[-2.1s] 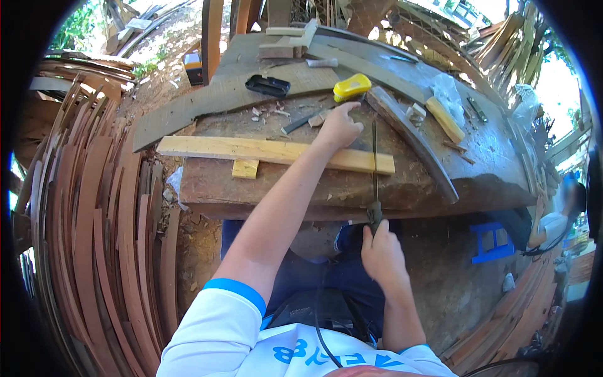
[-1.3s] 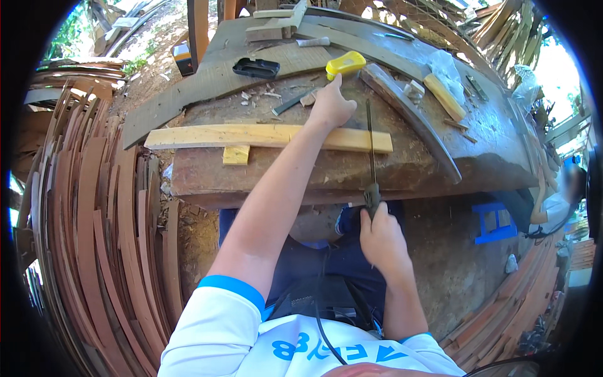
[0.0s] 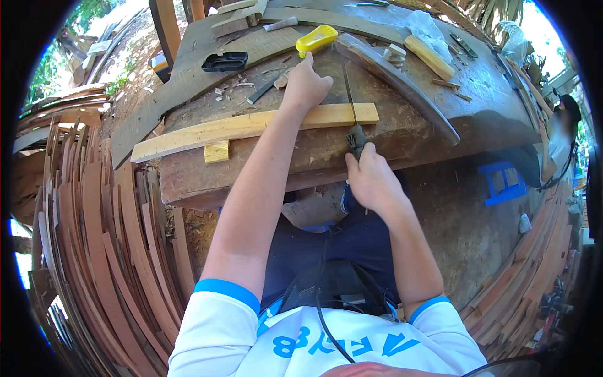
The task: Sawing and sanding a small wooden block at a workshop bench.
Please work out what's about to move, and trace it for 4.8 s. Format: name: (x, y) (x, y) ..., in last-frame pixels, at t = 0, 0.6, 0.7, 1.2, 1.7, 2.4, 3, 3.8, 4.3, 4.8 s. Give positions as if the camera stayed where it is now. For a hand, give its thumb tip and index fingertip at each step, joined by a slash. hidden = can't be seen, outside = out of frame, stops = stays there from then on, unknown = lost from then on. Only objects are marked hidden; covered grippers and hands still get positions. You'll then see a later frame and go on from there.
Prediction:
hand saw with cloth-wrapped handle: (353, 115) (361, 144) (349, 121) (350, 116) (347, 112) (355, 125) (349, 129) (353, 131) (359, 138) (356, 118)
left hand: (327, 82)/(303, 57) (330, 81)/(308, 57) (323, 80)/(301, 54) (326, 83)/(308, 53) (324, 83)/(315, 59) (327, 81)/(309, 46) (320, 65)/(294, 37) (306, 29)/(307, 36) (309, 27)/(306, 28) (308, 32)/(312, 39)
right hand: (349, 161)/(363, 162) (355, 188)/(368, 186) (348, 166)/(361, 168) (346, 164)/(360, 168) (345, 160)/(358, 164) (351, 171)/(364, 173) (346, 182)/(360, 184) (348, 181)/(361, 183) (353, 183)/(367, 186) (351, 164)/(365, 171)

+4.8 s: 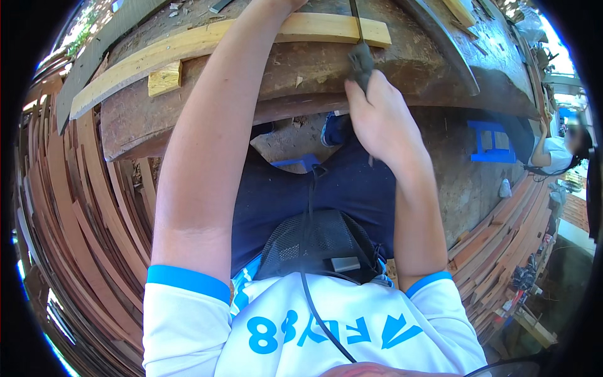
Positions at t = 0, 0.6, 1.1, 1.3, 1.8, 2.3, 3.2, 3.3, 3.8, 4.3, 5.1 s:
hand saw with cloth-wrapped handle: (359, 36) (360, 66) (360, 36) (352, 59) (360, 57) (355, 33) (367, 61) (369, 51) (362, 66) (352, 41) (355, 67)
long pale wooden plank: (217, 38) (217, 38) (217, 38) (217, 38) (217, 38) (217, 38) (217, 38) (217, 38) (226, 38) (225, 34) (229, 38)
left hand: outside outside outside outside outside outside outside outside (332, 10)/(314, 10) stops
right hand: (348, 93)/(363, 102) (345, 125)/(361, 128) (350, 94)/(364, 101) (339, 120)/(355, 121) (346, 112)/(362, 117) (352, 87)/(366, 98) (362, 119)/(372, 125) (363, 110)/(376, 118) (352, 126)/(378, 83) (354, 81)/(363, 48) (350, 121)/(367, 82)

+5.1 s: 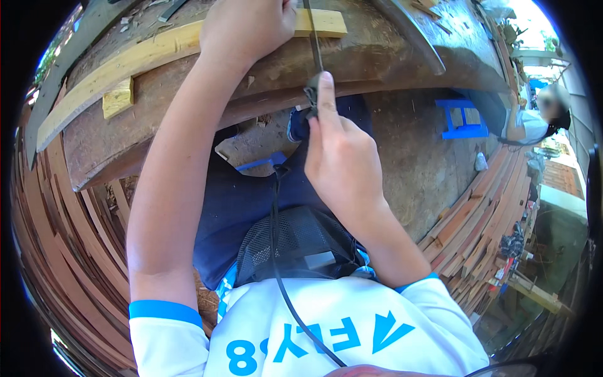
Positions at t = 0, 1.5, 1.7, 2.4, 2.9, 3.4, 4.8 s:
hand saw with cloth-wrapped handle: (316, 57) (341, 116) (345, 125) (376, 48) (349, 2) (342, 2) (334, 1)
long pale wooden plank: (184, 41) (182, 46) (185, 45) (162, 47) (216, 37) (224, 75) (198, 54)
left hand: outside/(270, 3) outside/(267, 7) outside (279, 14)/outside (275, 14)/outside (287, 58)/(285, 14) outside
right hand: (314, 113)/(329, 72) (357, 195)/(371, 149) (356, 211)/(373, 169) (400, 102)/(406, 73) (376, 37)/(380, 11) (376, 41)/(380, 15) (325, 47)/(321, 19)

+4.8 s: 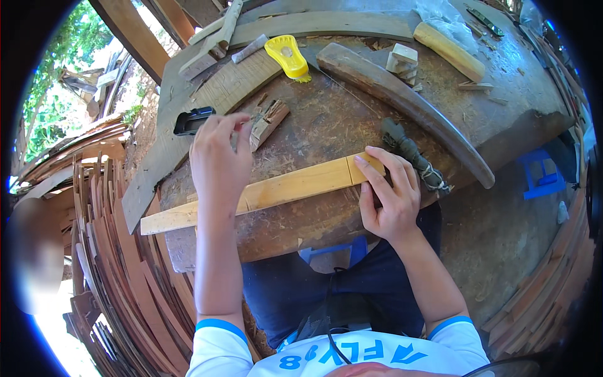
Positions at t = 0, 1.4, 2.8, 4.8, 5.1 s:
long pale wooden plank: (266, 193) (260, 185) stops
curled grey-white sandpaper: (249, 49) (278, 53) (358, 144) (365, 158) (360, 147)
left hand: (248, 127)/(243, 117) (288, 81)/(284, 60) (360, 153)/(353, 141) (342, 146)/(345, 138) (340, 139)/(342, 134)
right hand: (368, 184)/(359, 159) (370, 180)/(362, 155) (376, 164)/(395, 137) (369, 187)/(381, 150) (366, 180)/(379, 165)

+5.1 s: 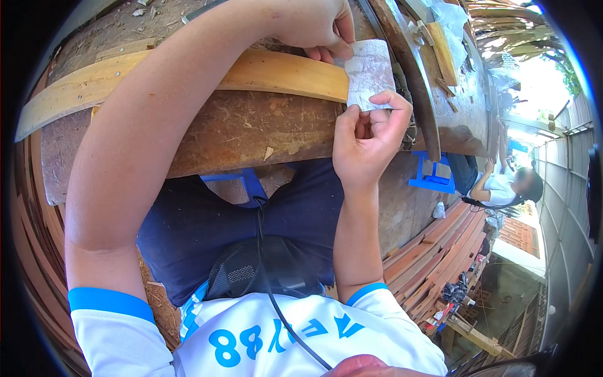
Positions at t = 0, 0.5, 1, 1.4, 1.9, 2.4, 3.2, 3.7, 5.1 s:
curled grey-white sandpaper: (369, 75) (369, 78) (369, 78) (366, 78) (364, 78) (360, 83) (353, 74) (340, 65) (330, 77)
left hand: (346, 57)/(341, 54) (348, 56)/(346, 52) (349, 53)/(346, 49) (342, 57)/(340, 51) (345, 62)/(336, 54) (342, 65)/(333, 57) (335, 59)/(331, 54) (323, 56)/(322, 50) (321, 65)/(322, 60)
right hand: (346, 109)/(372, 101) (338, 108)/(360, 114) (347, 107)/(361, 114) (341, 110)/(357, 121) (343, 113)/(359, 127) (342, 119)/(365, 134) (339, 122)/(363, 128) (326, 114)/(351, 117) (331, 127)/(353, 126)

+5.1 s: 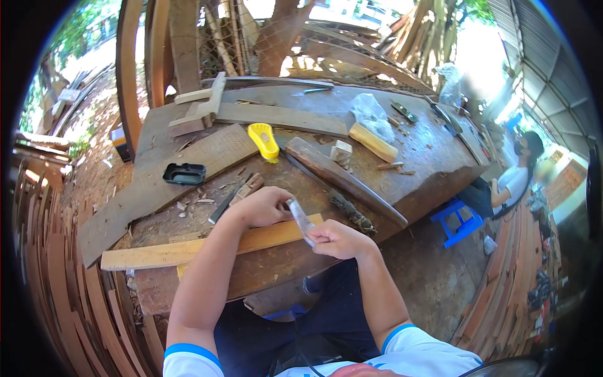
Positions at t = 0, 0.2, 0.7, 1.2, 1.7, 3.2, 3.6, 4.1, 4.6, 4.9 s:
curled grey-white sandpaper: (301, 221) (311, 211) (309, 213) (306, 216) (308, 217) (306, 204) (308, 210) (307, 217) (316, 208) (317, 215)
right hand: (315, 249)/(328, 242) (312, 245)/(329, 240) (313, 241)/(329, 238) (312, 244)/(330, 239) (313, 244)/(330, 240) (308, 238)/(323, 236) (311, 240)/(325, 238) (315, 246)/(330, 239) (316, 228)/(329, 233) (316, 241)/(329, 243)

